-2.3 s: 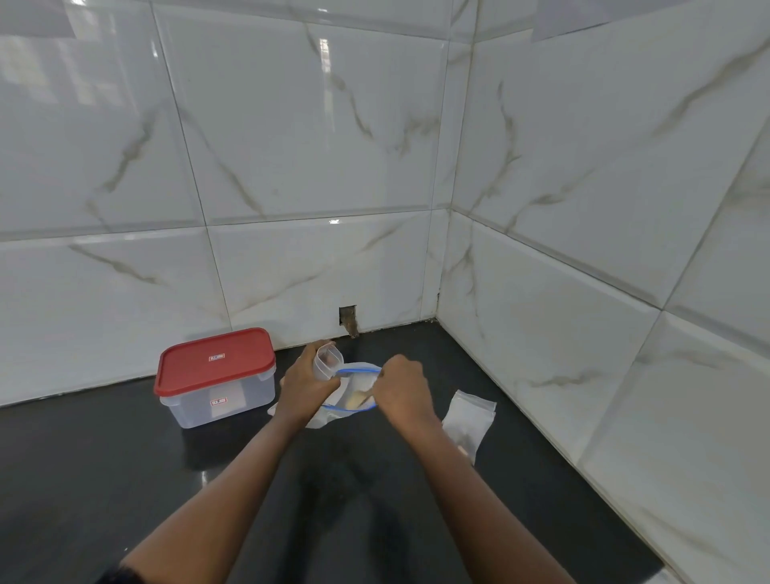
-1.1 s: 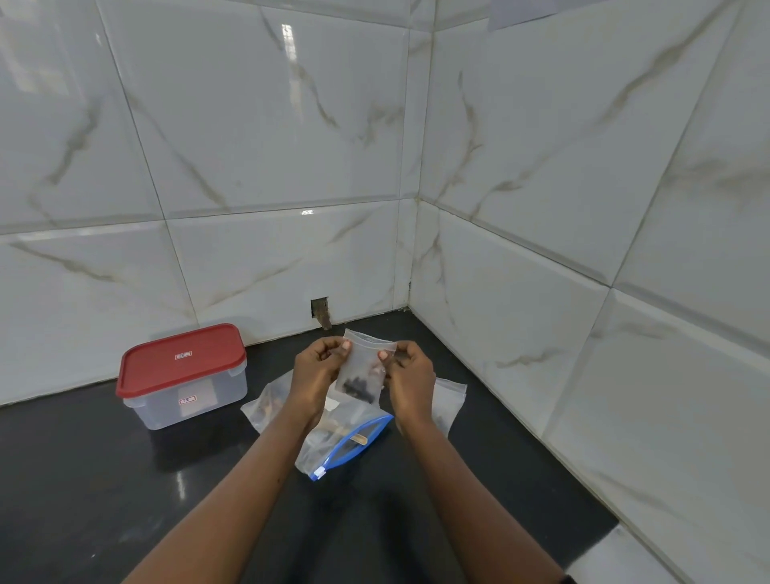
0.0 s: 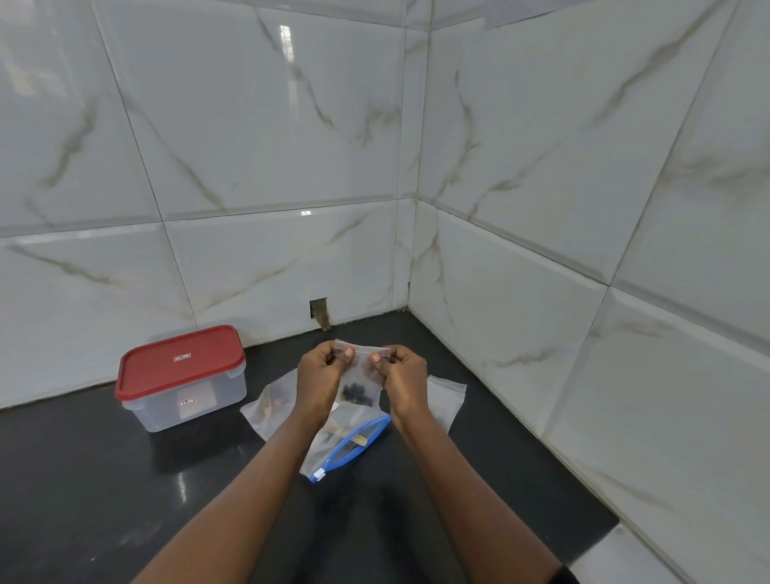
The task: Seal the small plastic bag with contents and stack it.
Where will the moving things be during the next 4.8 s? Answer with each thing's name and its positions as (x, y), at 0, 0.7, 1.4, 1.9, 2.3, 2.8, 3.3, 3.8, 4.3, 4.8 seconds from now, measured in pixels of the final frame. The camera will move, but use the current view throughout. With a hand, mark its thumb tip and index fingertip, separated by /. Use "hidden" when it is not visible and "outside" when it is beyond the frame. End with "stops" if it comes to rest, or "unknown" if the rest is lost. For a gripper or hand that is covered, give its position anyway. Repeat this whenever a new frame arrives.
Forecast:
small clear bag with dark contents: (360, 377) (363, 367) (373, 365) (375, 376) (424, 398) (429, 420) stops
small clear zip bag: hidden hidden hidden hidden (355, 374) (355, 374) (355, 374) (358, 367) (330, 384) (293, 414)
left hand: (349, 351)/(355, 351) (356, 343)/(359, 341) (354, 332)/(361, 326) (389, 346)/(403, 347) (415, 390)/(417, 392) (418, 399)/(414, 398) (365, 391)/(364, 393) (352, 372)/(352, 372) (336, 381)/(338, 400) (287, 400)/(288, 419)
right hand: (372, 357)/(371, 354) (364, 352)/(368, 347) (367, 342)/(367, 341) (387, 367)/(394, 367) (427, 398)/(430, 395) (435, 409)/(453, 418) (388, 376)/(391, 379) (379, 373)/(379, 375) (339, 400)/(342, 403) (298, 410)/(302, 405)

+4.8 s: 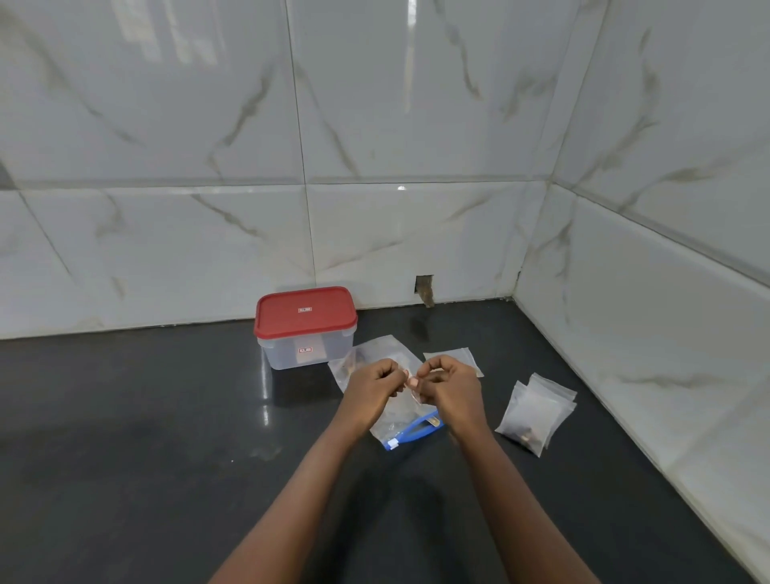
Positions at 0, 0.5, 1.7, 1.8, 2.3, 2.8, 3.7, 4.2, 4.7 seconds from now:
small clear zip bag: (407, 384) (412, 389) (413, 382) (423, 396) (407, 366) (377, 328) (371, 336) (392, 325) (389, 328)
large clear bag with blue zipper: (385, 395) (385, 395) (385, 395) (389, 383) (379, 367) (402, 327) (405, 363) (412, 364) (413, 363)
small wooden spoon: (448, 394) (448, 394) (448, 394) hidden hidden hidden (385, 374) stops
left hand: (402, 370)/(403, 388) (396, 384)/(390, 397) (421, 401)/(414, 359) (432, 419)/(425, 372) (410, 368)/(408, 343) (384, 335)/(380, 309) (381, 357)/(375, 329) (394, 343)/(391, 315) (398, 344)/(393, 325)
right hand: (412, 382)/(418, 377) (435, 380)/(427, 375) (453, 400)/(451, 401) (448, 417)/(448, 419) (396, 395)/(402, 392) (421, 333)/(411, 350) (393, 365)/(397, 367) (398, 363)/(394, 362) (391, 353)/(386, 355)

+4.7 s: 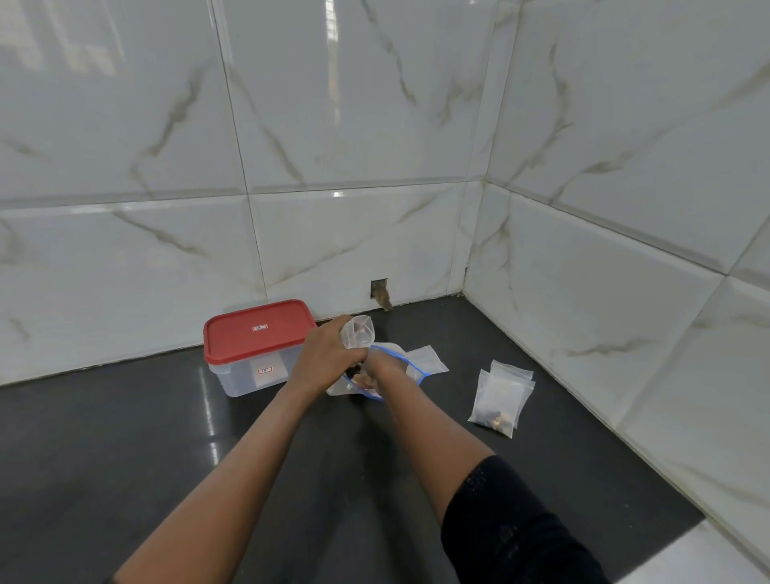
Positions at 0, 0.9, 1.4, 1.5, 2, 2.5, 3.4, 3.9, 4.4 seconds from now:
small clear zip bag: (357, 334) (344, 343) (334, 345) (333, 345) (340, 340) (348, 335) (337, 331) (349, 325) (352, 326)
large clear bag with blue zipper: (383, 367) (369, 374) (362, 378) (362, 378) (363, 376) (365, 371) (356, 365) (363, 366) (364, 370)
small wooden spoon: (359, 379) (339, 381) (330, 386) (331, 386) (344, 386) (348, 377) (341, 371) (345, 370) (348, 369)
left hand: (369, 348)/(361, 330) (355, 360)/(352, 337) (347, 362)/(341, 334) (342, 363)/(338, 337) (346, 358)/(342, 342) (354, 351)/(346, 337) (349, 343)/(341, 315) (357, 342)/(353, 310) (357, 343)/(357, 313)
right hand: (360, 359)/(354, 363) (346, 363)/(344, 367) (343, 374)/(336, 384) (333, 377)/(336, 380) (351, 369)/(353, 368) (364, 366)/(364, 366) (345, 360)/(344, 362) unknown

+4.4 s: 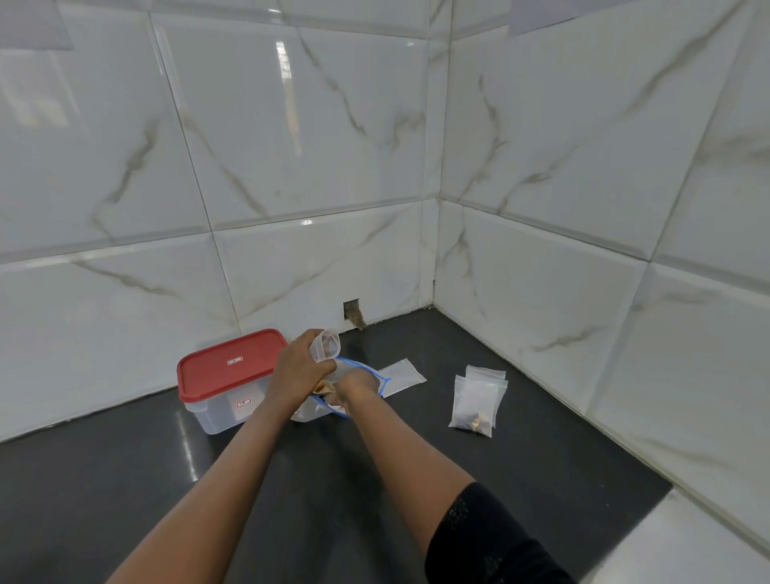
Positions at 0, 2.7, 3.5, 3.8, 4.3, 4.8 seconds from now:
large clear bag with blue zipper: (340, 388) (343, 386) (352, 392) (348, 385) (343, 372) (343, 377)
small wooden spoon: (326, 390) (341, 393) (364, 335) (336, 332) (373, 328) (332, 378)
left hand: (331, 363)/(329, 334) (348, 369)/(338, 330) (357, 375)/(337, 335) (344, 369)/(323, 329) (336, 355)/(322, 334) (332, 358)/(328, 342)
right hand: (352, 374)/(349, 373) (362, 382)/(366, 376) (397, 330)/(385, 329) (366, 318)/(345, 314) (398, 306)/(386, 305) (342, 381)/(336, 381)

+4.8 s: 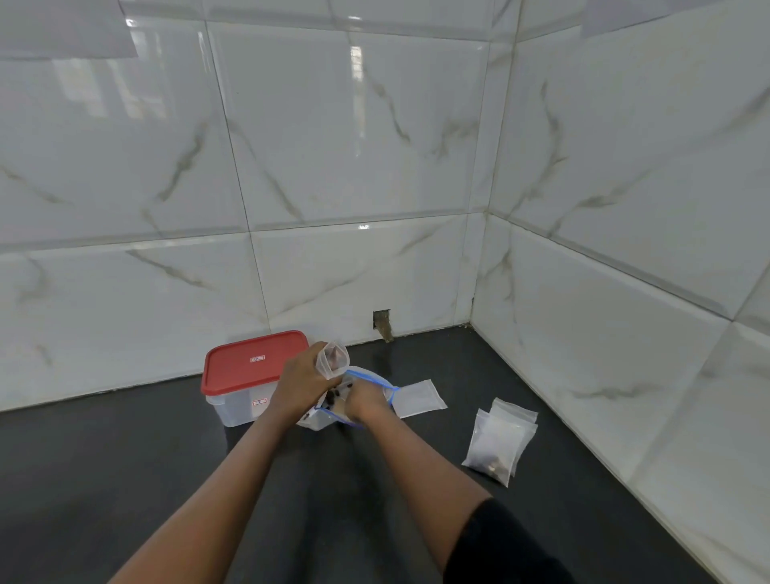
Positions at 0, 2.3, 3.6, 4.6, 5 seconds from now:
small clear zip bag: (332, 361) (353, 351) (344, 357) (322, 372) (322, 375)
small wooden spoon: (342, 394) (363, 394) (363, 342) (337, 404) (337, 410)
left hand: (341, 374)/(340, 357) (361, 368)/(348, 331) (365, 374)/(341, 337) (330, 386)/(324, 350) (332, 398)/(328, 359)
right hand: (350, 399)/(345, 397) (377, 393)/(382, 386) (390, 330)/(371, 322) (352, 411)/(352, 400) (352, 398)/(350, 396)

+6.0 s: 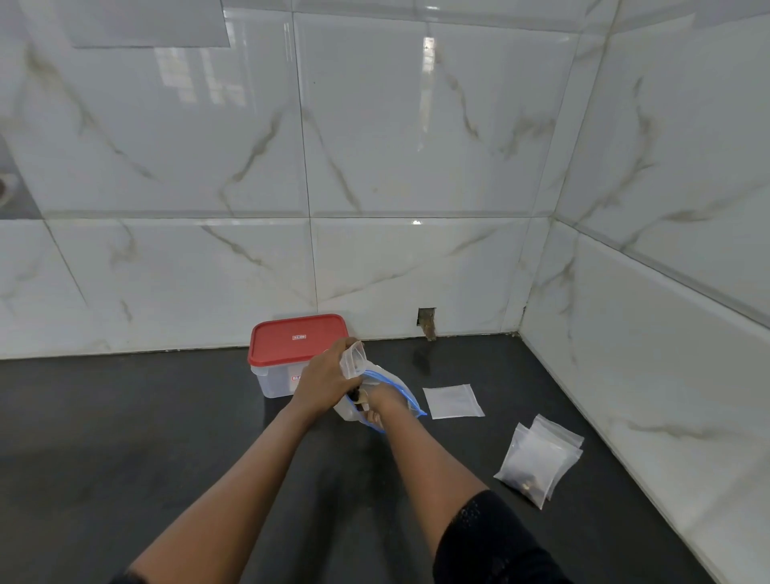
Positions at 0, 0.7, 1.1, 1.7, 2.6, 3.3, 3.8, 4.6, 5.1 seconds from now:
small clear zip bag: (354, 360) (369, 360) (370, 359) (376, 362) (378, 362) (373, 357) (363, 358) (369, 351) (372, 355)
large clear bag with blue zipper: (378, 394) (390, 394) (387, 395) (397, 396) (398, 396) (393, 389) (383, 392) (399, 367) (396, 386)
small wooden spoon: (365, 401) (370, 399) (388, 396) (438, 379) (397, 356) (388, 346) (377, 389) hidden hidden
left hand: (367, 375)/(359, 345) (377, 373)/(369, 338) (380, 375)/(368, 340) (392, 381)/(375, 339) (395, 382)/(379, 343) (390, 375)/(370, 339) (380, 367)/(370, 342) (385, 367)/(375, 336) (387, 362)/(378, 335)
right hand: (357, 386)/(353, 390) (377, 388)/(369, 387) (403, 399)/(408, 390) (481, 386)/(459, 383) (426, 354)/(408, 343) (429, 346)/(404, 338) (400, 394)/(391, 390) (401, 380)/(392, 381) (397, 407)/(396, 397)

